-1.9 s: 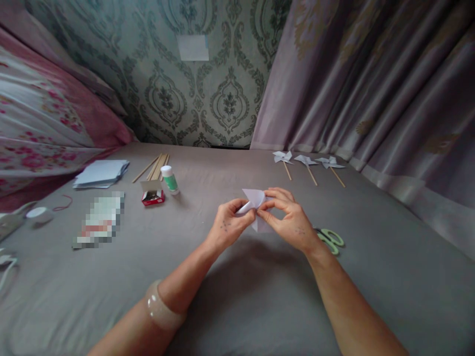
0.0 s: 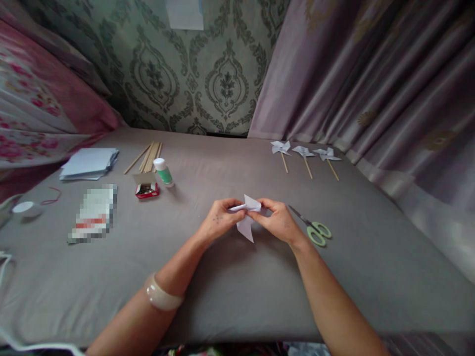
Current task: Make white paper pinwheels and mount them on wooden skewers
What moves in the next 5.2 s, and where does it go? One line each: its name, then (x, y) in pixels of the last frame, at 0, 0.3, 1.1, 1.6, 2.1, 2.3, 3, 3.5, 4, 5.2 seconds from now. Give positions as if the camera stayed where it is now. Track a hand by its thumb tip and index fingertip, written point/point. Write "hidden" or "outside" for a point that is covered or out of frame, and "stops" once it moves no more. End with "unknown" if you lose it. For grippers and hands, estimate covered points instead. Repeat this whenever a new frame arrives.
left hand: (246, 213)/(247, 212) (245, 216)/(247, 211) (244, 214)/(242, 216) (243, 215)/(243, 215) (243, 215)/(244, 216) (242, 214)/(243, 214) (248, 204)/(244, 204) (250, 207)/(247, 207) (249, 206)/(247, 205) (245, 200)/(240, 207)
right hand: (248, 213)/(247, 209) (248, 213)/(247, 209) (243, 212)/(244, 213) (243, 213)/(243, 213) (243, 214)/(243, 213) (243, 213)/(243, 212) (255, 197)/(250, 201) (251, 202)/(249, 204) (250, 203)/(248, 206) (246, 207)/(245, 201)

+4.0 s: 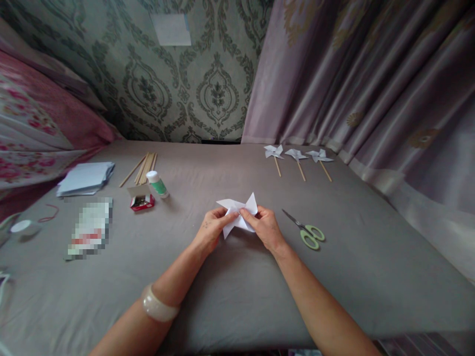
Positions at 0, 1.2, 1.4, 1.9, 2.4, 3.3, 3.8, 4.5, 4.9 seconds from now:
white paper pinwheel: (239, 215) (237, 212) (238, 211) (241, 212) (242, 211) (239, 213) (239, 212) (241, 210) (246, 205)
wooden skewer: (133, 171) (133, 171) (133, 171) (133, 171) (132, 171) (131, 169) (91, 115) (197, 172) (212, 186)
left hand: (240, 214)/(240, 213) (236, 209)/(233, 216) (236, 210)/(233, 216) (223, 199)/(227, 214) (134, 164)/(137, 169) (129, 179)/(126, 177) (115, 141)/(116, 142) (206, 190)/(206, 186) (219, 192)/(219, 189)
right hand: (240, 211)/(240, 213) (237, 216)/(237, 209) (237, 216)/(236, 211) (243, 213)/(243, 209) (243, 213)/(245, 212) (240, 213)/(240, 211) (241, 213)/(239, 210) (243, 212)/(242, 208) (249, 208)/(248, 205)

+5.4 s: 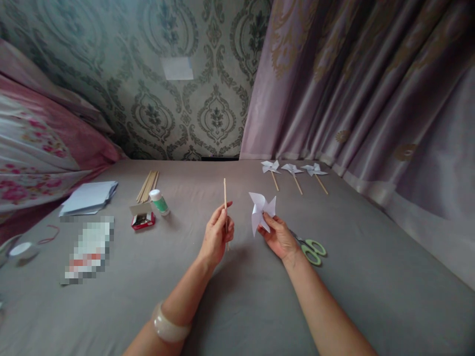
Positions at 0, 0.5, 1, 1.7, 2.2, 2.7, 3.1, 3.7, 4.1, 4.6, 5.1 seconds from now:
white paper pinwheel: (261, 212) (268, 208) (285, 215) (275, 212) (279, 217) (276, 219) stops
wooden skewer: (226, 213) (234, 226) (248, 235) (243, 235) (252, 233) (254, 232) (255, 233) (255, 233) (255, 233) (251, 230) (252, 228)
left hand: (229, 210)/(233, 204) (238, 214)/(241, 210) (255, 226)/(255, 221) (248, 229)/(251, 212) (254, 235)/(260, 220) (258, 236)/(262, 223) (259, 237)/(264, 223) (259, 236)/(265, 222) (259, 237)/(266, 222) (255, 234)/(262, 220) (254, 235)/(263, 221)
right hand: (264, 215)/(264, 212) (270, 212)/(270, 211) (280, 214)/(278, 215) (268, 204)/(266, 212) (268, 206)/(268, 219) (271, 209)/(269, 222) stops

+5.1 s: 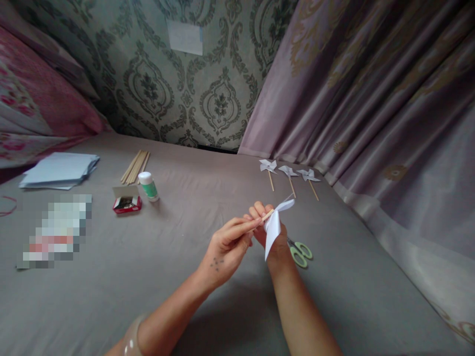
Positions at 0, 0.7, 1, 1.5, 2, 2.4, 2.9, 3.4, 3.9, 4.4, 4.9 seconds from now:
white paper pinwheel: (275, 222) (262, 205) (260, 204) (266, 215) (276, 222) (272, 220) (263, 213) (201, 179) (217, 170) (228, 170) (244, 173)
wooden skewer: (252, 227) (250, 226) (250, 225) (248, 224) (251, 229) (247, 229) (227, 228) (209, 226) (216, 209) (226, 202) (235, 203)
small metal thumbtack: hidden hidden hidden hidden hidden hidden hidden (201, 178) (217, 170) (228, 168) (244, 173)
left hand: (253, 236)/(264, 222) (249, 228)/(256, 216) (248, 227)/(255, 220) (249, 232)/(259, 218) (252, 237)/(267, 224) (246, 236)/(264, 224) (246, 232)/(258, 223) (210, 201)/(206, 197) (218, 208)/(217, 203) (230, 219)/(228, 221) (234, 222)/(233, 223)
right hand: (272, 213)/(269, 221) (261, 206)/(260, 208) (259, 207)/(255, 205) (269, 211)/(267, 215) (274, 215)/(273, 222) (269, 217)/(269, 221) (260, 212)/(260, 215) (217, 228)/(214, 239) (210, 236)/(213, 237) (217, 229)/(220, 228) (264, 205)/(268, 188)

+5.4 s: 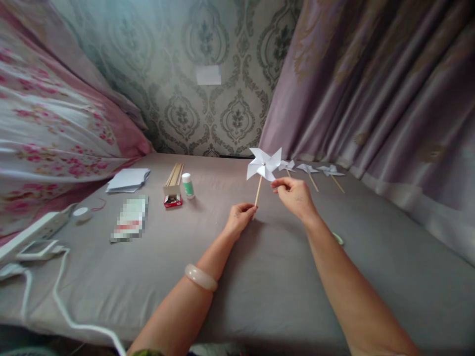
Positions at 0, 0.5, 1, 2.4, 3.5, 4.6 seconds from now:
white paper pinwheel: (264, 164) (274, 164) (271, 162) (281, 165) (279, 161) (277, 164)
wooden skewer: (258, 191) (263, 190) (260, 191) (269, 190) stops
small metal thumbtack: (264, 164) (274, 165) (273, 163) (280, 165) stops
right hand: (282, 188)/(272, 185) (303, 160)/(286, 142) (295, 179)/(285, 180) (297, 160)/(298, 166) (285, 189)/(277, 183) (285, 225)/(277, 227)

